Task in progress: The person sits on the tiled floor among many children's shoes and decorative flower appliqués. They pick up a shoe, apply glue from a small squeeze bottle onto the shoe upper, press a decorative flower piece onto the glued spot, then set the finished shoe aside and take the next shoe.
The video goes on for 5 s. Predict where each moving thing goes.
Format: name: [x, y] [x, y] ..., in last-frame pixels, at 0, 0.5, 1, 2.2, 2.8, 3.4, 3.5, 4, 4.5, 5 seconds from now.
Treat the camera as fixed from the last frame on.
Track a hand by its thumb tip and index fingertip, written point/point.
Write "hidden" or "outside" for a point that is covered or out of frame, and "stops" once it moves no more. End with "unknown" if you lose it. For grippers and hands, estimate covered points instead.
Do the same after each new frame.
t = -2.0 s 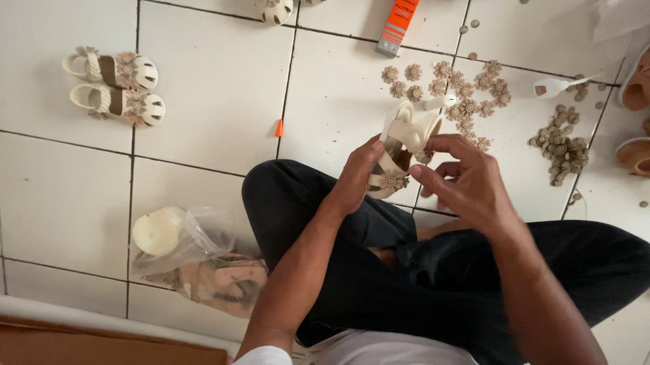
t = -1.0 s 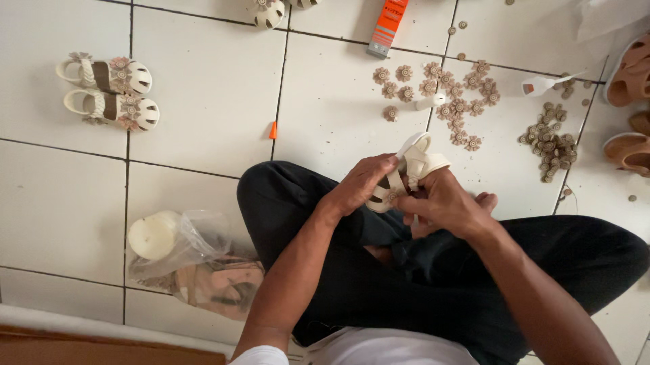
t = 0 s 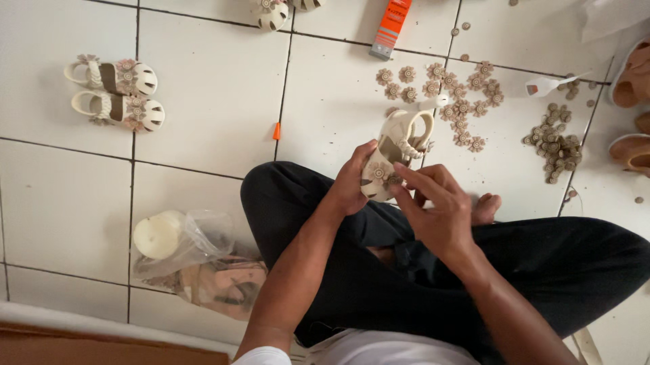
cream child's sandal with flowers: [396, 155] [398, 154] [401, 152] [173, 129] [146, 144] [116, 119] stops
cream child's sandal with flowers: [271, 13] [271, 13] [271, 13] [271, 13] [271, 13] [271, 13] [271, 13] [274, 43] [386, 141] [380, 133]
left hand: [370, 142]/[397, 148] [373, 143]/[395, 148] [379, 144]/[403, 154] [171, 132]/[180, 119] [141, 146]/[149, 141] [191, 63]/[158, 48] [253, 46]/[220, 16] [301, 73]/[279, 61] [360, 147]/[375, 127] [353, 156]/[362, 128]
right hand: [394, 188]/[396, 168] [396, 184]/[399, 176] [409, 175]/[415, 154] [442, 187]/[440, 170] [434, 190]/[436, 176] [422, 200]/[421, 186] [419, 200]/[417, 187] [405, 193]/[406, 180] [414, 154]/[396, 133] [492, 116]/[518, 106]

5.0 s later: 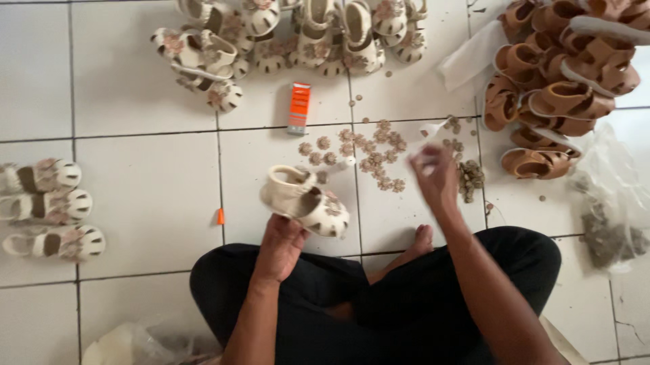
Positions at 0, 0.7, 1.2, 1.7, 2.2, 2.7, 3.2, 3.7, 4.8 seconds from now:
small white glue squeeze bottle: [431, 132] [434, 185] [408, 235] [409, 234] [406, 233] [414, 234] [416, 221] [409, 222] [425, 130]
left hand: [295, 222]/[300, 194] [303, 214]/[308, 192] [305, 212]/[312, 192] [309, 213]/[314, 191] [309, 212]/[315, 192] [308, 214]/[314, 192] [304, 214]/[314, 196] [307, 215]/[314, 196] [283, 223]/[292, 205]
right hand: [409, 157]/[427, 145] [436, 192]/[435, 182] [411, 238]/[418, 222] [411, 237]/[418, 223] [406, 237]/[415, 222] [415, 238]/[426, 221] [418, 228]/[421, 212] [410, 228]/[413, 210] [416, 164]/[412, 154]

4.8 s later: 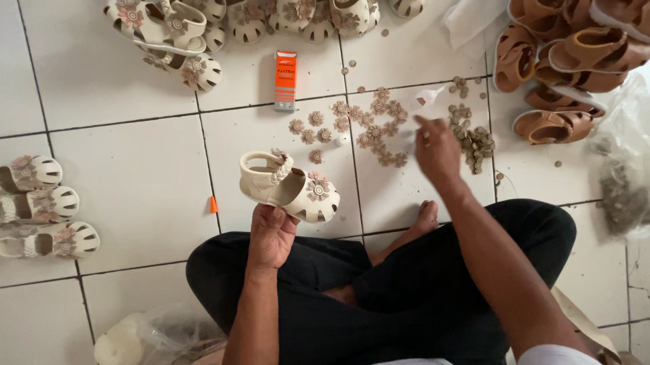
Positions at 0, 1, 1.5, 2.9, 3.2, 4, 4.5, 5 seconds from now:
cream child's sandal with flowers: [289, 188] [288, 183] [291, 183] [297, 180] [293, 182] [300, 181] [302, 184] [302, 187]
beige flower appliqué: [400, 117] [400, 117] [408, 135] [409, 164] [392, 194] [303, 228] [298, 225] [301, 219]
left hand: [278, 208]/[287, 188] [277, 203]/[287, 180] [281, 203]/[288, 181] [286, 201]/[292, 178] [283, 205]/[289, 180] [294, 203]/[294, 177] [300, 208]/[299, 178] [301, 209]/[300, 180]
right hand: [419, 132]/[415, 121] [424, 134]/[427, 130] [410, 137]/[421, 125] [416, 153]/[420, 145] [406, 183]/[407, 162] [337, 216]/[342, 211] [336, 206]/[346, 207] [338, 205]/[346, 206]

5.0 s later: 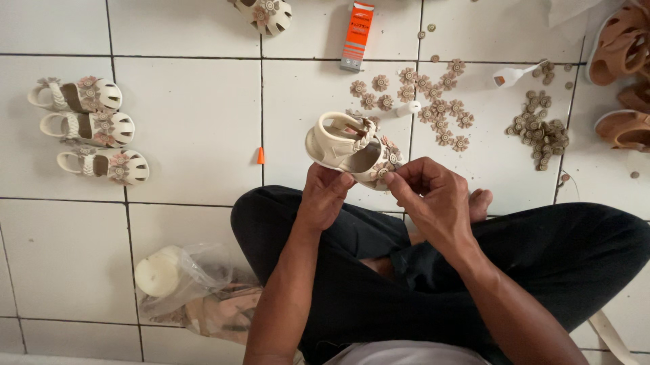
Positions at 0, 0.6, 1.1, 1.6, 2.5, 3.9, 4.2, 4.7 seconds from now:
cream child's sandal with flowers: [353, 152] [373, 161] [377, 171] [382, 175] [387, 173] [371, 162] stops
beige flower appliqué: [383, 174] [377, 193] [367, 199] hidden hidden [368, 180] [368, 179] [373, 187]
left hand: [348, 175]/[350, 146] [348, 164]/[368, 147] [361, 158]/[383, 167] [365, 164]/[383, 175] [369, 159]/[389, 168] [351, 149]/[378, 150] [351, 148]/[379, 149] [353, 152]/[380, 161]
right hand: [390, 176]/[396, 179] [414, 167]/[418, 145] [375, 200]/[375, 189] [377, 202]/[381, 193] [381, 196]/[384, 189] [378, 193]/[384, 188] [383, 192]/[390, 187] [388, 174]/[399, 153]

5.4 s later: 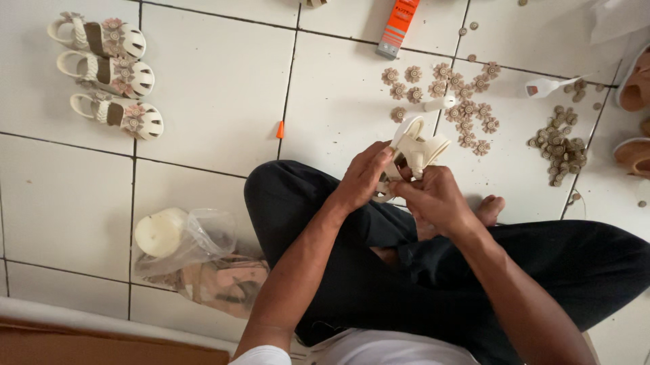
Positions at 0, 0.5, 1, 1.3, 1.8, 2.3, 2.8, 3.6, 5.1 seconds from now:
cream child's sandal with flowers: [409, 159] [375, 128] [370, 127] [295, 112] [102, 159] [96, 144] stops
cream child's sandal with flowers: hidden hidden hidden outside outside outside outside [323, 47] [374, 137]
beige flower appliqué: [376, 162] [368, 150] hidden hidden hidden hidden hidden hidden hidden
left hand: [387, 148]/[401, 155] [348, 122]/[377, 116] [352, 120]/[371, 120] [277, 108]/[290, 97] [134, 138]/[116, 134] [168, 112]/[99, 134] [236, 54]/[211, 19] [326, 36]/outside [342, 131]/[379, 118]
right hand: [391, 186]/[396, 195] [456, 173]/[451, 161] [427, 179]/[425, 173] [426, 170]/[426, 163] [429, 171]/[431, 164] [434, 178]/[436, 170] [411, 187]/[412, 185] [388, 182]/[394, 162] [477, 119]/[497, 115]

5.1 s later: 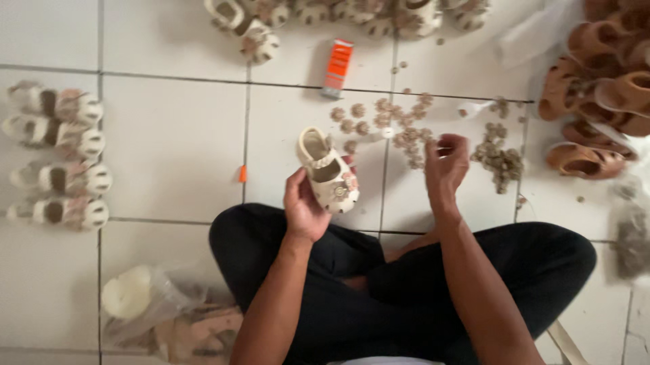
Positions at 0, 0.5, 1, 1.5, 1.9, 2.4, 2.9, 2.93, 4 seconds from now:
cream child's sandal with flowers: [328, 170] [337, 169] [343, 159] stops
small white glue squeeze bottle: [471, 109] [475, 112] [464, 230] [432, 227] [431, 223] [431, 222] [433, 221] [434, 221] [479, 204]
left hand: [301, 168]/[334, 152] [315, 181]/[336, 154] [335, 179]/[342, 149] [342, 181]/[343, 147] [345, 180]/[345, 147] [346, 180]/[346, 147] [345, 181]/[347, 147] [345, 181]/[346, 147] [342, 180]/[341, 152]
right hand: [429, 141]/[446, 135] [462, 111]/[474, 116] [474, 225]/[487, 214] [455, 223]/[464, 214] [456, 222]/[463, 212] [455, 220]/[465, 213] [458, 222]/[468, 212] [459, 222]/[468, 212] [487, 210]/[499, 206]

